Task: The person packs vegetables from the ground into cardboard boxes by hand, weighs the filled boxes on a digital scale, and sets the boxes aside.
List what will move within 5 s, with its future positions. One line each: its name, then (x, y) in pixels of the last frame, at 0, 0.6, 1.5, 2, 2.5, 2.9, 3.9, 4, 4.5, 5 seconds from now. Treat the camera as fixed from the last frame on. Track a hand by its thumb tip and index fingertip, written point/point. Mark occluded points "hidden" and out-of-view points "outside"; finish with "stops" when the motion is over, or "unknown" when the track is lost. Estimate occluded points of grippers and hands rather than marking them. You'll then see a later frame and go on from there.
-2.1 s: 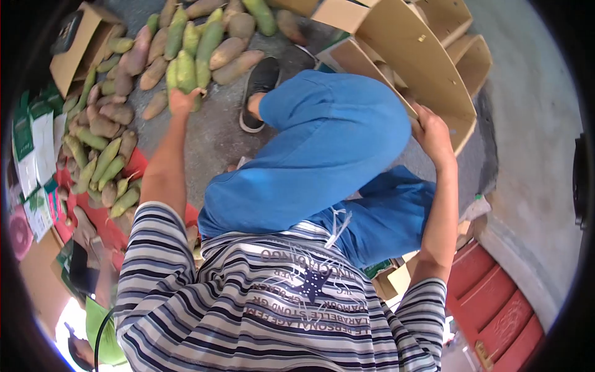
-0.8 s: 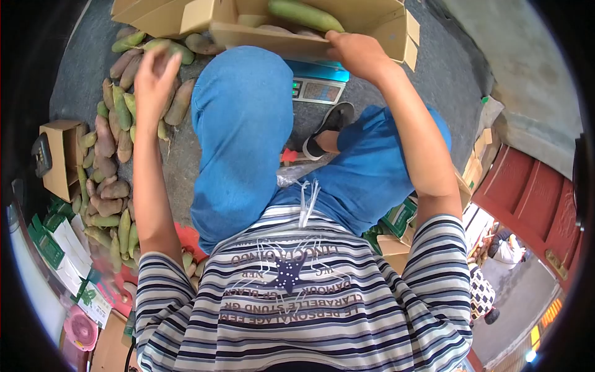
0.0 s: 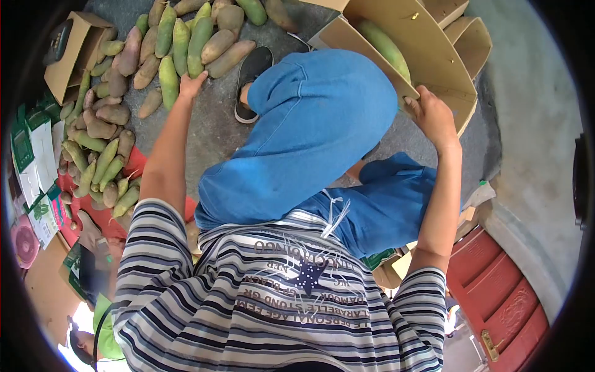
long dark-green radish: (199, 46) (243, 19) (369, 29) stops
left hand: (205, 70)/(193, 73) (221, 53)/(222, 50) (261, 65)/(255, 57) (288, 66)/(292, 56) (288, 63)/(288, 53) (286, 65)/(289, 55) (254, 71)/(248, 61) (241, 92)/(235, 84) (235, 107)/(229, 98) (237, 108)/(229, 99)
right hand: (410, 100)/(417, 93) (410, 100)/(418, 97) (409, 100)/(419, 99) (409, 97)/(415, 92) (424, 100)/(429, 88) (425, 106)/(430, 95) (420, 104)/(426, 98) (424, 101)/(430, 94) (427, 99)/(434, 99) (425, 98)/(431, 102)

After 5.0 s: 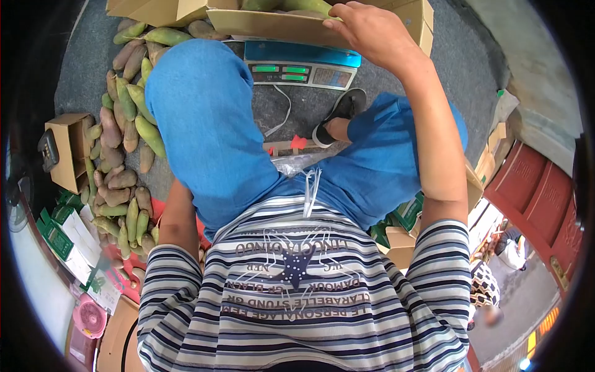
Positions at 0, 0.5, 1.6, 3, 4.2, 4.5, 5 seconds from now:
plump brown radish: hidden hidden (191, 92) (347, 3) hidden hidden hidden
green cardboard box with flaps: (313, 16) (313, 16) (313, 16) outside (329, 18) stops
left hand: (211, 128)/(203, 124) (213, 128)/(204, 122) (194, 107)/(175, 106) outside (337, 37)/(326, 9) (325, 20)/outside (320, 17)/outside
right hand: (333, 23)/(349, 23) (338, 32)/(344, 24) (341, 27)/(337, 19) (344, 34)/(339, 29) (371, 25)/(373, 19) (370, 29)/(378, 28) (367, 30)/(375, 28)

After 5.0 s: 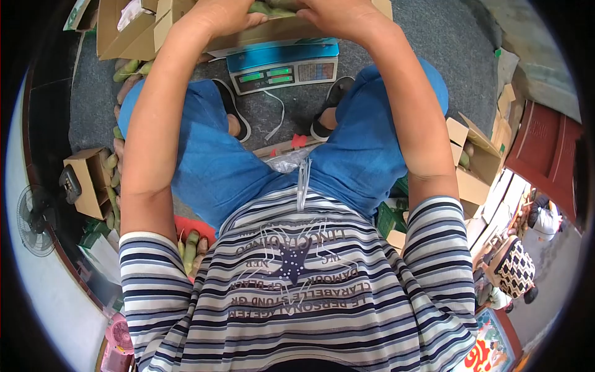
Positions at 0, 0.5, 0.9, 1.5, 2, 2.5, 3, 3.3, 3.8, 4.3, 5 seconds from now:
green cardboard box with flaps: (278, 17) (278, 18) (277, 18) (276, 19) (273, 17) outside (273, 1) (269, 7) (269, 12) (281, 1) (446, 49)
right hand: (304, 14)/(315, 10) (305, 13)/(315, 10) (306, 13)/(315, 10) (305, 14)/(316, 10) (309, 10)/(322, 8) outside outside outside/(373, 3) outside outside (484, 62)/(487, 65)

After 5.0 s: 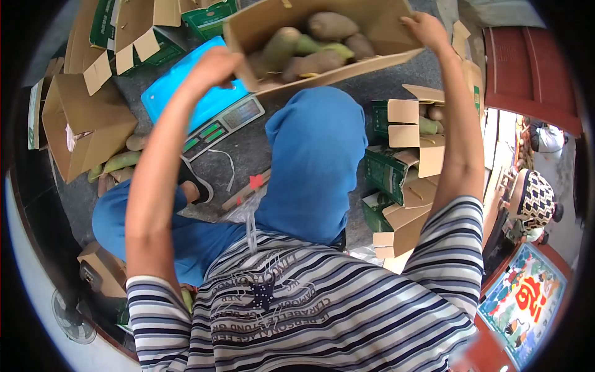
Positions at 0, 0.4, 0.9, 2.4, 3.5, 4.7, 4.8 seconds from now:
green cardboard box with flaps: (323, 45) (407, 57) (416, 63) stops
flapless cardboard box: (206, 14) (206, 14) (206, 14) outside (290, 28) (160, 89) (160, 89)
left hand: (241, 56)/(238, 70) (312, 59)/(313, 63) (173, 115)/(177, 112) (161, 124)/(155, 111) (167, 139)/(160, 129) (180, 163)/(178, 151) (181, 162)/(175, 150)
right hand: (401, 19)/(409, 20) (448, 38)/(450, 39) (346, 53)/(355, 53) (221, 18)/(226, 11) (286, 63)/(295, 53) unknown

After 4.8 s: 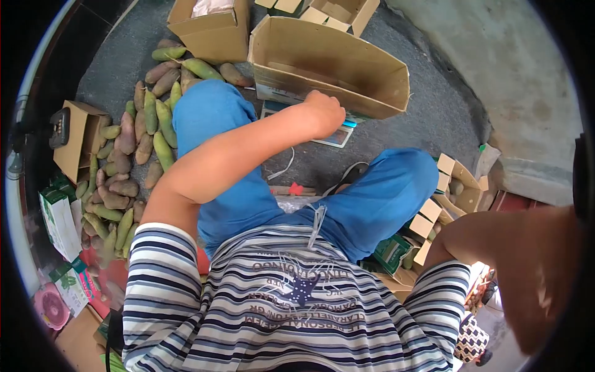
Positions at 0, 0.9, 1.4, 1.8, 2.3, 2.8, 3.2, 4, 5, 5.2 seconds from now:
left hand: (329, 129)/(329, 117) (344, 131)/(345, 124) (357, 140)/(359, 129) (366, 134)/(381, 104) (239, 106)/(234, 95) (239, 123)/(234, 114) (234, 129)/(228, 121) (230, 137)/(231, 128) (235, 138)/(235, 129) (234, 140)/(235, 132)

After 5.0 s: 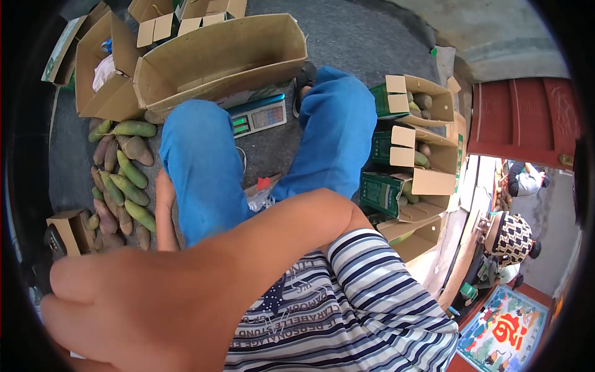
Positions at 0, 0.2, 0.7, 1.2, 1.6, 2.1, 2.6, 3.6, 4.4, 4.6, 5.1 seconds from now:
yellow-green radish: (140, 216) (140, 216) (140, 216) (140, 216) (140, 216) (140, 214) (151, 214) (215, 63) hidden hidden hidden
green radish with pale tip: (130, 190) (130, 190) (130, 190) (130, 190) (130, 190) (130, 190) (130, 190) (130, 190) (130, 190) (129, 187) (142, 185)
left hand: (177, 172)/(174, 165) (178, 174)/(175, 167) (175, 176)/(172, 169) (177, 175)/(172, 171) (154, 195)/(147, 196) (155, 220)/(147, 226) (158, 209)/(154, 218) (203, 81)/(202, 55) (139, 193)/(134, 201) (142, 192)/(135, 203) (141, 179)/(149, 183)

